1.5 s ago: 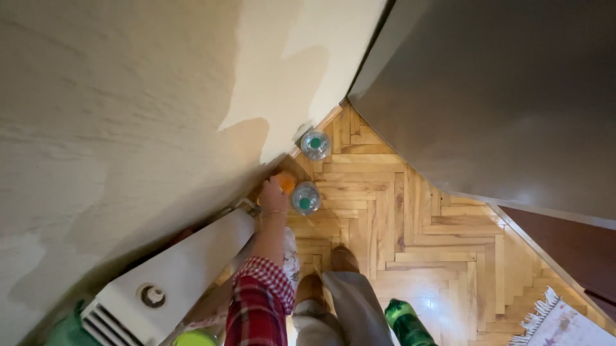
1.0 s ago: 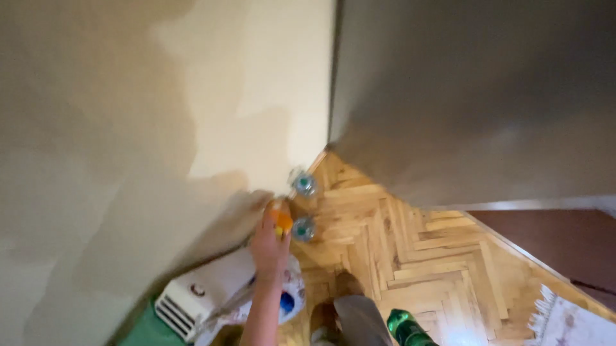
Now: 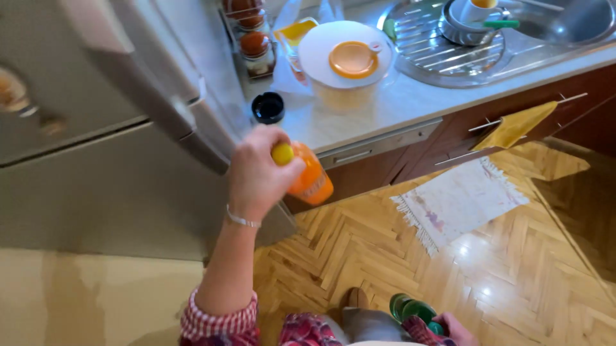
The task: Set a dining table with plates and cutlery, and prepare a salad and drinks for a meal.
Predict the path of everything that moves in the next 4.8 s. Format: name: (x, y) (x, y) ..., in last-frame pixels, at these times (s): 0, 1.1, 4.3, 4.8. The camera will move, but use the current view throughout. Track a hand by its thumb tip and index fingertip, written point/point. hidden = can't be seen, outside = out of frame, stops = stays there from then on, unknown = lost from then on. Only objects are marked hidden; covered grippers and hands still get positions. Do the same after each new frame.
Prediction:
orange soda bottle with yellow cap: (304, 175) (328, 66) hidden hidden
green plastic bottle: (416, 312) (442, 295) hidden hidden
left hand: (293, 159)/(287, 151) (318, 33)/(307, 14) unknown
right hand: (427, 336)/(432, 325) (448, 311)/(462, 313) unknown

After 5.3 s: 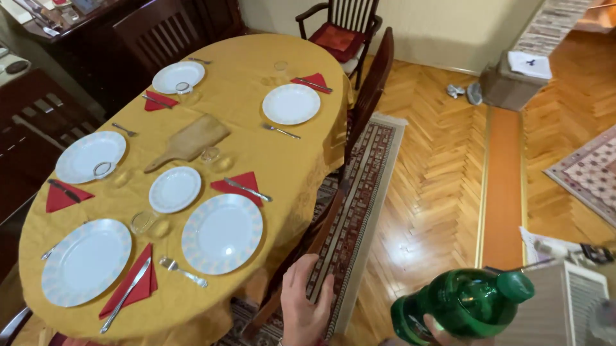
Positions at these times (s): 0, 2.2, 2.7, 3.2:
green plastic bottle: (460, 306) (295, 21) (299, 22) (304, 43)
right hand: (426, 316)/(472, 289) (293, 32)/(293, 19) (297, 31)/(295, 24) (317, 63)/(320, 61)

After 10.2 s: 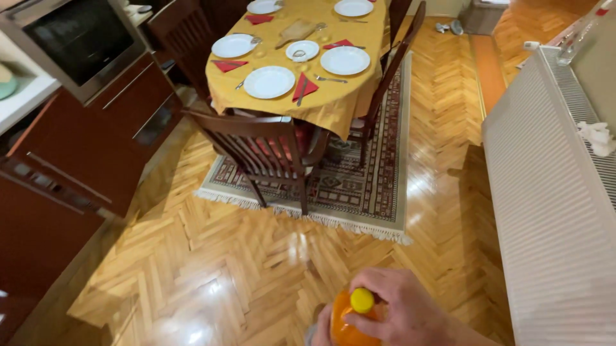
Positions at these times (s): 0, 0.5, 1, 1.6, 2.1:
orange soda bottle with yellow cap: (354, 319) (378, 189) (454, 107) (502, 33) outside
right hand: (345, 319)/(355, 301) (379, 185)/(394, 184) (457, 95)/(474, 100) (511, 22)/(520, 26) outside

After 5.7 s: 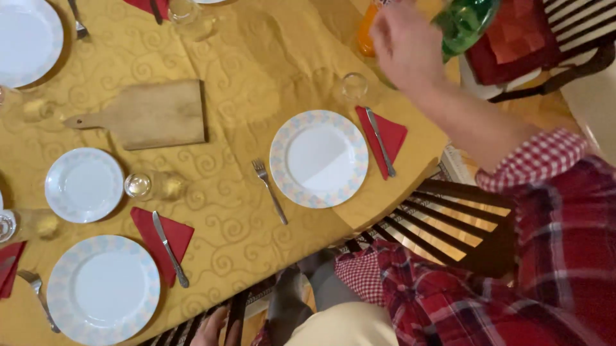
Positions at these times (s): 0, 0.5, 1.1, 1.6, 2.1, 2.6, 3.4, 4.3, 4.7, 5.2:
wooden cutting board with handle: (152, 114) (152, 114) (152, 114) (152, 114) (152, 114) (152, 106) (182, 103) (254, 68) (252, 71) (186, 102)
silver fork: (270, 191) (274, 176) (271, 176) (276, 177) (284, 194) stops
left hand: (238, 323)/(227, 306) (300, 194)/(288, 191) (279, 184)/(270, 187) (278, 193)/(272, 201) (171, 187)/(164, 179) (105, 115)/(96, 108) (135, 126)/(119, 97) (204, 69)/(207, 49) (197, 74)/(197, 53) (127, 105)/(120, 83)
right hand: (380, 28)/(381, 31) (367, 162)/(375, 155) (365, 164)/(373, 161) (366, 162)/(375, 157) (240, 160)/(238, 145) (203, 131)/(211, 118) (216, 112)/(231, 99) (275, 89)/(285, 81) (283, 89)/(293, 77) (204, 114)/(210, 106)

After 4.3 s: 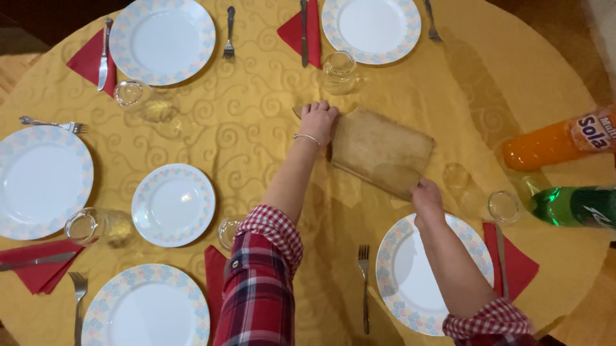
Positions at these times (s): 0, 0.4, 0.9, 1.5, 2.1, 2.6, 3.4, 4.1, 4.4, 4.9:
wooden cutting board with handle: (377, 151) (375, 153) (299, 161) (264, 158) (262, 156) (257, 148) (257, 148) (257, 148) hidden hidden
left hand: (324, 132)/(335, 116) (316, 136)/(327, 118) (242, 145)/(246, 124) (207, 246)/(209, 216) outside outside outside outside outside outside
right hand: (398, 185)/(407, 176) (407, 186)/(418, 175) (322, 189)/(326, 178) (280, 189)/(289, 180) (289, 191)/(290, 183) (308, 237)/(314, 238) outside outside outside outside

